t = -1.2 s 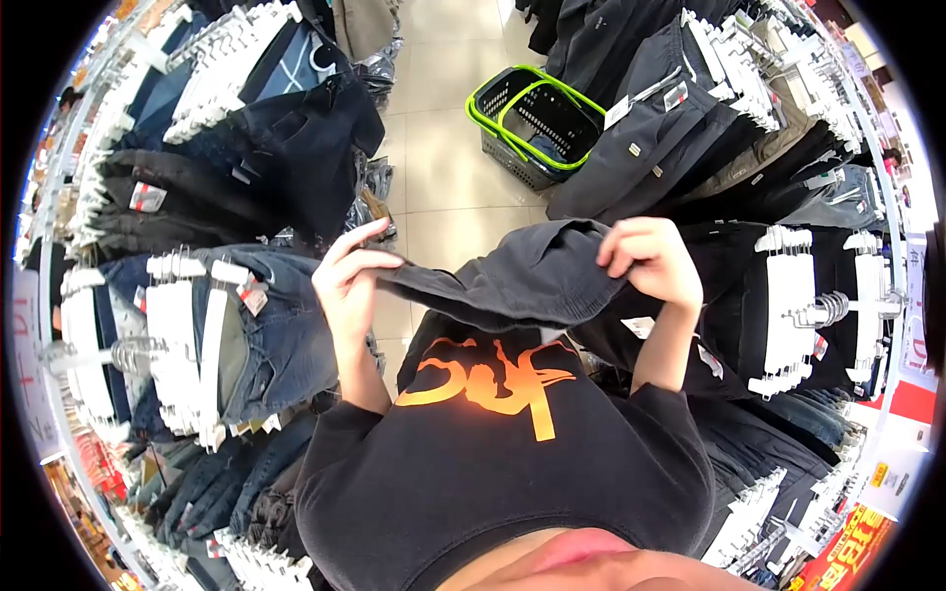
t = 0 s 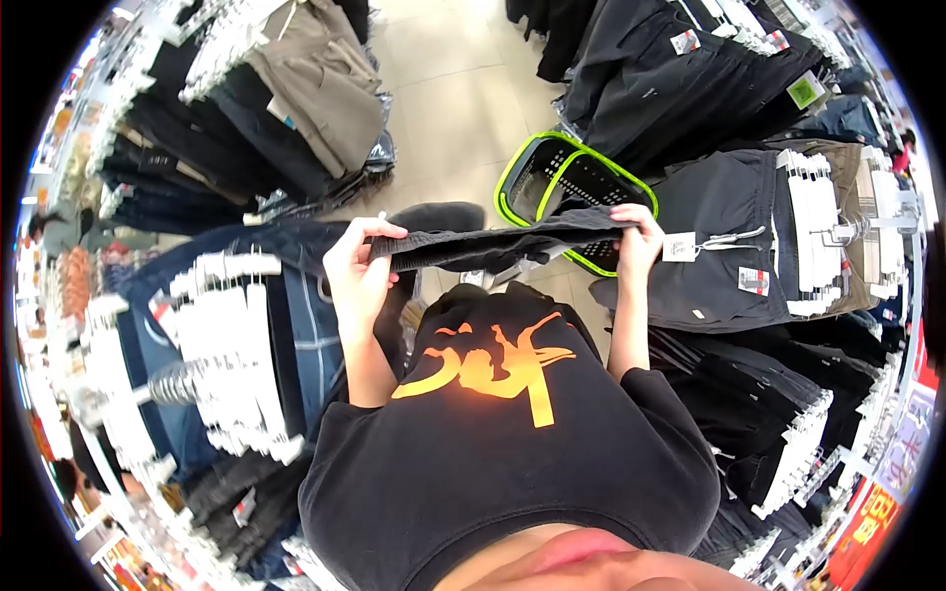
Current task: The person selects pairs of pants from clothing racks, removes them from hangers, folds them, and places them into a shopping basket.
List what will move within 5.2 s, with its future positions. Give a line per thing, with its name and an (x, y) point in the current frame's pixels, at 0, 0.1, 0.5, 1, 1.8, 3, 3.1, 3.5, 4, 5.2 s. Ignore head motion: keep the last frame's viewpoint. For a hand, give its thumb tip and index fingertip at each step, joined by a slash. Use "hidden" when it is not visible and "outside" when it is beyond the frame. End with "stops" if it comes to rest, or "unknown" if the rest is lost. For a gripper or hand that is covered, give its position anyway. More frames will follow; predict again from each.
dark gray elastic-waist pants: (503, 244) (507, 214) (540, 180) (601, 149) (657, 93) (611, 169) (618, 159) (617, 151) (640, 136) (585, 199)
left hand: (384, 251)/(396, 235) (377, 220)/(386, 204) (450, 124)/(474, 116) (595, 99)/(625, 66) (623, 37)/(625, 15) (613, 155)/(636, 167) (621, 139)/(639, 152) (633, 145)/(646, 157) (636, 92)/(640, 105) (554, 158)/(590, 165)
right hand: (621, 223)/(614, 218) (637, 213)/(633, 208) (629, 194)/(622, 188) (611, 104)/(618, 71) (668, 114)/(680, 99) (666, 176)/(668, 157) (664, 177)/(667, 157) (655, 163)/(664, 144) (668, 160)/(674, 154) (606, 227)/(593, 231)

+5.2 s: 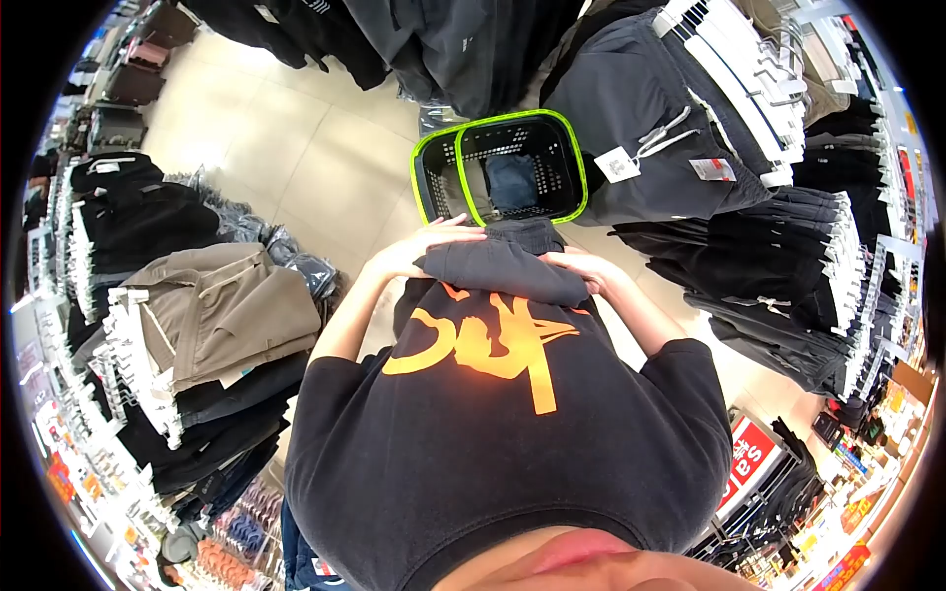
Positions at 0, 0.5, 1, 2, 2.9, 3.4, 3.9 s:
dark gray elastic-waist pants: (503, 263) (504, 254) (520, 184) (447, 168) (442, 210) (497, 196) (542, 166)
left hand: (447, 286)/(479, 233) (464, 256)/(475, 228) (464, 179)/(466, 153) (473, 204)/(475, 184) (375, 200)/(382, 191) (486, 169)/(490, 153) (522, 155)/(526, 145)
right hand: (541, 257)/(533, 265) (565, 244)/(552, 243) (559, 226)/(568, 180) (493, 203)/(499, 175) (484, 203)/(492, 183) (515, 210)/(526, 210) (541, 205)/(557, 216)

